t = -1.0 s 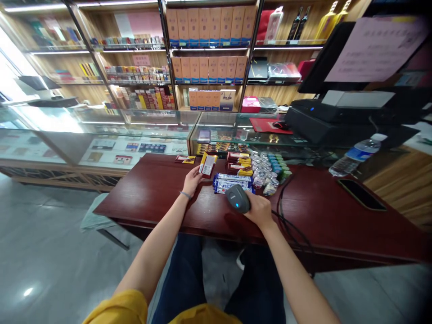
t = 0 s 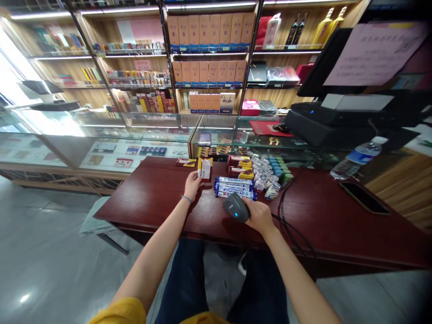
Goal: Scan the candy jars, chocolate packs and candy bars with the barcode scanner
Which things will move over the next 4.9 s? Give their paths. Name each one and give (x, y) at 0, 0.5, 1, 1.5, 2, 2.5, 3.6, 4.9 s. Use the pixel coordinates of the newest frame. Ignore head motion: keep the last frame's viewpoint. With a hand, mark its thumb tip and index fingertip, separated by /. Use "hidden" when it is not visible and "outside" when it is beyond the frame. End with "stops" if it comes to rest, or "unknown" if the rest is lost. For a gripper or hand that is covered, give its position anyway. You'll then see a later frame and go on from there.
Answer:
gray handheld barcode scanner: (236, 208) (242, 204) (248, 201) (249, 202) (249, 201) (249, 200) (261, 197) (241, 211)
maroon and yellow chocolate pack: (205, 168) (184, 158) (187, 161) stops
maroon and yellow chocolate pack: hidden hidden hidden hidden hidden hidden (246, 171) (203, 167)
left hand: (203, 177)/(201, 173) (181, 164)/(183, 159) (180, 163)/(184, 161) (184, 165)/(187, 162) (184, 165)/(186, 162) (190, 163)/(190, 158) (236, 172)/(240, 169) (202, 174)/(201, 168)
right hand: (242, 210)/(241, 200) (248, 206)/(248, 195) (252, 203)/(253, 192) (253, 201)/(254, 191) (253, 201)/(255, 192) (253, 202)/(257, 192) (262, 199)/(268, 192) (246, 212)/(244, 202)

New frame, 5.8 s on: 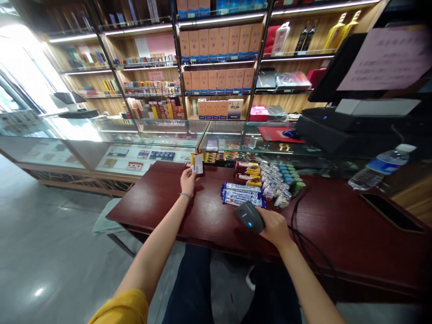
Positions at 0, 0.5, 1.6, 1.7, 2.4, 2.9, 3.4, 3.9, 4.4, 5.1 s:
gray handheld barcode scanner: (249, 217) (254, 214) (253, 210) (253, 209) (267, 207) (270, 207) (269, 206) (244, 206) (240, 211) (240, 211)
maroon and yellow chocolate pack: hidden hidden hidden hidden (251, 180) (253, 180) (250, 180) (218, 180) stops
left hand: (197, 170)/(194, 169) (185, 163)/(187, 161) (189, 171)/(193, 167) (191, 171)/(195, 166) (236, 192)/(241, 185) (245, 184)/(253, 180) (238, 181)/(244, 177) (210, 181)/(211, 178) (215, 188)/(214, 177) (215, 189)/(213, 179)
right hand: (257, 219)/(253, 208) (261, 215)/(259, 206) (258, 212)/(259, 202) (259, 212)/(258, 202) (273, 213)/(273, 204) (276, 212)/(278, 203) (273, 212)/(276, 203) (247, 213)/(249, 201) (246, 217)/(245, 205) (245, 217)/(245, 205)

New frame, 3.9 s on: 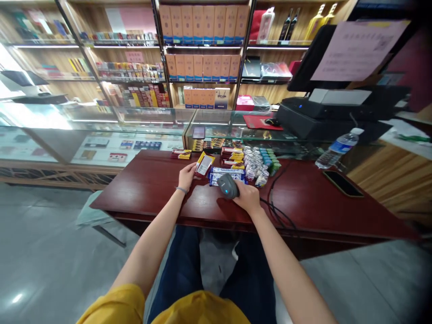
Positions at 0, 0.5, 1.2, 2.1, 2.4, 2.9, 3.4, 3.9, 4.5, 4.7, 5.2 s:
gray handheld barcode scanner: (228, 186) (225, 190) (225, 191) (226, 180) (227, 179) (228, 180) (227, 180) (230, 179) (246, 186) stops
maroon and yellow chocolate pack: (205, 164) (205, 163) (205, 163) (181, 155) (182, 152) stops
left hand: (197, 166)/(198, 163) (201, 172)/(201, 162) (202, 173)/(200, 164) (176, 160)/(176, 158) (173, 155)/(176, 154) (177, 155)/(180, 153) (177, 157)/(181, 153) (186, 159)/(189, 157) (217, 170)/(220, 167) (223, 165)/(228, 162) (226, 167)/(229, 165)
right hand: (231, 191)/(233, 181) (230, 195)/(230, 185) (229, 195)/(230, 185) (232, 185)/(231, 176) (233, 182)/(231, 173) (233, 184)/(232, 175) (232, 183)/(232, 175) (235, 184)/(235, 176) (250, 191)/(253, 183) stops

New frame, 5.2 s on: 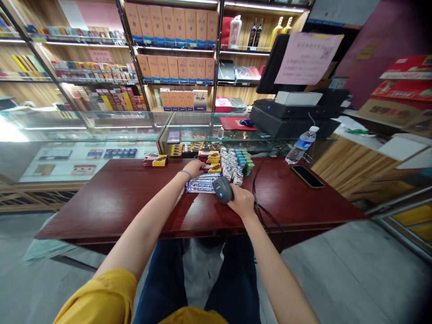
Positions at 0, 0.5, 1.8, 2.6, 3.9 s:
gray handheld barcode scanner: (223, 189) (222, 188) (195, 193) (201, 196) (205, 192)
maroon and yellow chocolate pack: (212, 167) (207, 167) (176, 166) (175, 164) (156, 171)
left hand: (203, 171)/(207, 169) (196, 168)/(201, 165) (172, 175)/(169, 171) (171, 174)/(169, 168) (145, 175)/(150, 172)
right hand: (226, 193)/(229, 186) (226, 193)/(228, 185) (201, 199)/(200, 188) (206, 200)/(206, 190) (208, 194)/(211, 186)

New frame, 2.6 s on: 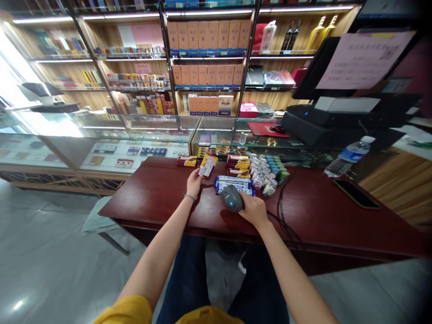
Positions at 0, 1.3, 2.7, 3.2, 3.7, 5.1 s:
gray handheld barcode scanner: (232, 199) (236, 195) (270, 182) (275, 182) (259, 181) (230, 196)
maroon and yellow chocolate pack: (207, 166) (187, 170) stops
maroon and yellow chocolate pack: hidden hidden (240, 159) (241, 159) (220, 157) (204, 165)
left hand: (204, 174)/(201, 169) (178, 173)/(182, 170) (227, 167)/(232, 159) (232, 164)/(237, 163) (213, 162)/(212, 160) (201, 171)/(198, 169)
right hand: (238, 203)/(238, 194) (240, 198)/(243, 191) (272, 189)/(275, 183) (275, 189)/(279, 184) (261, 187)/(264, 179) (236, 200)/(235, 190)

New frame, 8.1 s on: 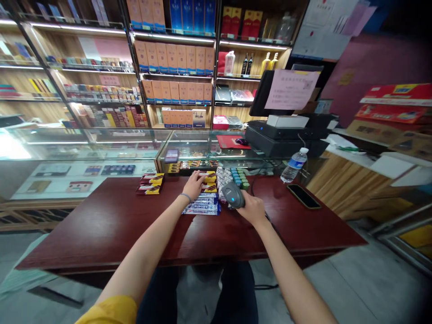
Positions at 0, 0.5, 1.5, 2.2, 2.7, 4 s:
gray handheld barcode scanner: (233, 195) (234, 192) (206, 204) (195, 217) (195, 216) (197, 213)
maroon and yellow chocolate pack: (208, 176) (208, 176) (164, 182) (158, 187) (156, 184) (150, 187)
left hand: (202, 184)/(206, 177) (203, 181)/(208, 178) (166, 188)/(164, 186) (166, 191)/(162, 188) (160, 189)/(158, 188) (146, 191)/(151, 188)
right hand: (236, 201)/(238, 192) (237, 199)/(239, 190) (211, 207)/(211, 198) (199, 218)/(199, 210) (199, 218)/(199, 209) (202, 215)/(202, 206)

